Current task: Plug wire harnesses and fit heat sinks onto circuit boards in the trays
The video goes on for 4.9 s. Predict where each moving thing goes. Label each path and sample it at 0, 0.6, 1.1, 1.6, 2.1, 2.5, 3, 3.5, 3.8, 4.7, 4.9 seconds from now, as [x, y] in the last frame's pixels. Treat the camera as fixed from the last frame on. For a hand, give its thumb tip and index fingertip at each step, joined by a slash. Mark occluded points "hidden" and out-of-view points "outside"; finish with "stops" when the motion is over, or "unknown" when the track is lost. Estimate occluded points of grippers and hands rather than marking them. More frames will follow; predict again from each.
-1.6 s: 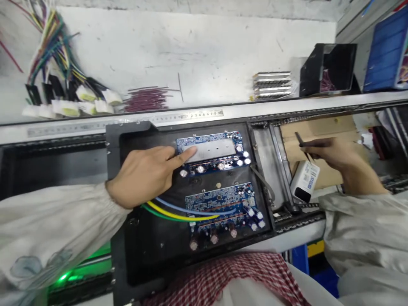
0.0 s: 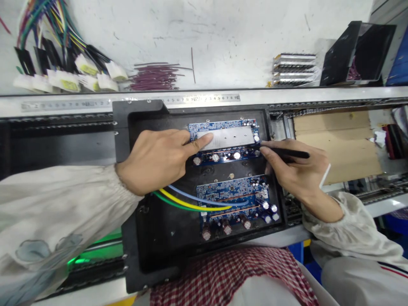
black tweezers: [283, 151] [280, 152] [280, 153] [325, 127] [314, 134] [308, 138] stops
right hand: [264, 151]/[261, 144] [263, 152]/[259, 147] [264, 152]/[260, 147] [317, 123]/[322, 133] [281, 152]/[272, 142] [252, 157]/[252, 150] [252, 145]/[233, 135] [250, 145]/[230, 135] [249, 144]/[233, 134] [240, 145]/[232, 137] [239, 146]/[228, 135]

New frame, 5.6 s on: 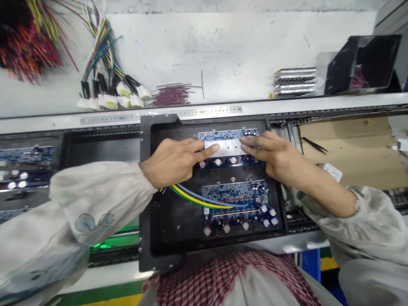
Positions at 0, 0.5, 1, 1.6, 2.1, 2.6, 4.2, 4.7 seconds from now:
left hand: [190, 153]/[216, 147] [229, 162]/[236, 152] [230, 160]/[237, 151] [237, 158]/[234, 152] [230, 155]/[231, 155] [228, 157]/[237, 145] [238, 153]/[237, 152] [237, 154]/[235, 152]
right hand: [264, 153]/[240, 147] [261, 134]/[253, 138] [253, 138]/[253, 142] [255, 137]/[252, 141] [257, 155]/[239, 153] [289, 130]/[270, 136] unknown

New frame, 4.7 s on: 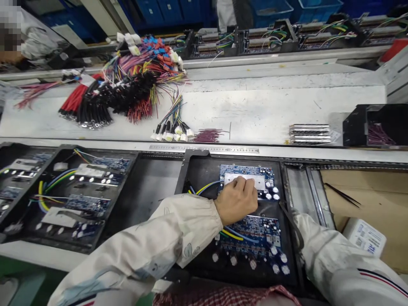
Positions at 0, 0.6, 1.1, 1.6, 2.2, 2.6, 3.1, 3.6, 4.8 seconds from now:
silver aluminum heat sink: [310, 129] [310, 129] [310, 129] [310, 129] [313, 127] [314, 124] [339, 115] outside [238, 245]
left hand: [251, 187]/[250, 185] [242, 191]/[251, 183] [222, 230]/[225, 229] [210, 230]/[215, 237] [204, 230]/[213, 239] [204, 228]/[212, 239] [206, 228]/[212, 240] [213, 233]/[214, 237] [212, 231]/[214, 241]

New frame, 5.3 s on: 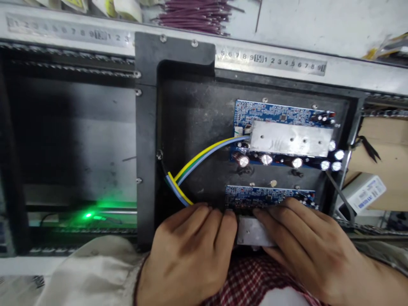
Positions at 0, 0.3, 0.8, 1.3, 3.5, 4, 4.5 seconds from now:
black tweezers: [368, 148] [368, 148] [368, 148] [368, 148] [374, 150] [366, 148] [347, 142]
silver aluminum heat sink: [266, 231] [289, 260] [296, 274] [294, 272] hidden [281, 234] [272, 230]
left hand: [229, 229]/[231, 222] [236, 240]/[259, 227] [232, 229]/[252, 212] [233, 235]/[252, 211] unknown
right hand: [270, 236]/[257, 218] [285, 259]/[271, 221] [321, 256]/[308, 231] [307, 254]/[297, 224] [366, 159]/[362, 156] unknown

